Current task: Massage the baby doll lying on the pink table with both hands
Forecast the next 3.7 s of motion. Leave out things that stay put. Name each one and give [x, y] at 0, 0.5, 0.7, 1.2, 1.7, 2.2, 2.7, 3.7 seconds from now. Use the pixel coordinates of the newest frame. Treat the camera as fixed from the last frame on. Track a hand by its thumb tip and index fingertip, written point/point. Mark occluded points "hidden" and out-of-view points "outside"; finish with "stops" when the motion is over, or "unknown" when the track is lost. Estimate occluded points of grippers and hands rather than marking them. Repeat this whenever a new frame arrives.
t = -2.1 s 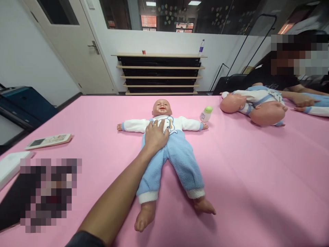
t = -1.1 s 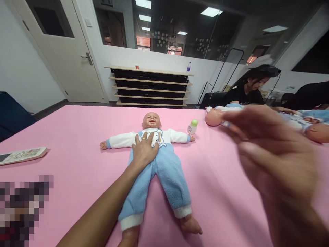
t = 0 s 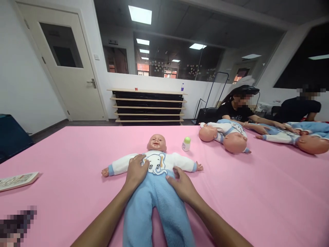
baby doll in blue and white elephant romper: [155, 176] [154, 175] [154, 175] [156, 176] [159, 183] [157, 181] [158, 178] [155, 179]
left hand: [146, 160]/[145, 155] [142, 161]/[141, 158] [140, 160]/[140, 155] [152, 218]/[138, 189] outside/[152, 199] [153, 191]/[147, 177] [163, 165]/[165, 158] [169, 168]/[171, 167]
right hand: [168, 174]/[173, 165] [168, 164]/[177, 155] [166, 170]/[176, 159] [162, 209]/[172, 173] [178, 222]/[172, 178] [165, 196]/[169, 174] [164, 201]/[164, 175] [183, 144]/[184, 139]

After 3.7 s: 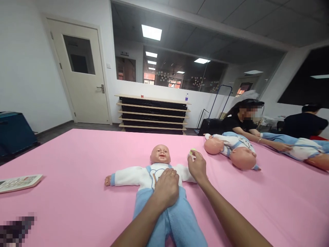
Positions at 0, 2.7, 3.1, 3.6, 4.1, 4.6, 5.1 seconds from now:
baby doll in blue and white elephant romper: [161, 192] [157, 194] [161, 194] [162, 185] [161, 176] stops
left hand: [176, 182]/[178, 180] [110, 195]/[107, 177] [179, 177]/[179, 172] [196, 166]/[196, 167] [185, 151]/[188, 152] stops
right hand: [191, 156]/[192, 151] [177, 206]/[175, 187] [188, 183]/[186, 174] [193, 159]/[197, 146] [192, 159]/[194, 148] stops

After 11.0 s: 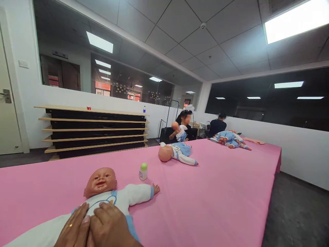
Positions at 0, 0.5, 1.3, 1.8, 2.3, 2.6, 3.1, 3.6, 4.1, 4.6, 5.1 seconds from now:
baby doll in blue and white elephant romper: [98, 223] [99, 224] [97, 229] [97, 227] [97, 228] [98, 226] [100, 225] [93, 228] [94, 236] [100, 233] [92, 237]
right hand: [87, 235]/[92, 217] [90, 236]/[98, 199] [86, 237]/[87, 220] [95, 238]/[103, 197] [94, 224]/[103, 202] [86, 239]/[86, 222] [96, 229]/[111, 193] [95, 228]/[97, 207] [92, 230]/[93, 204] [106, 218]/[115, 195] [88, 236]/[82, 214]

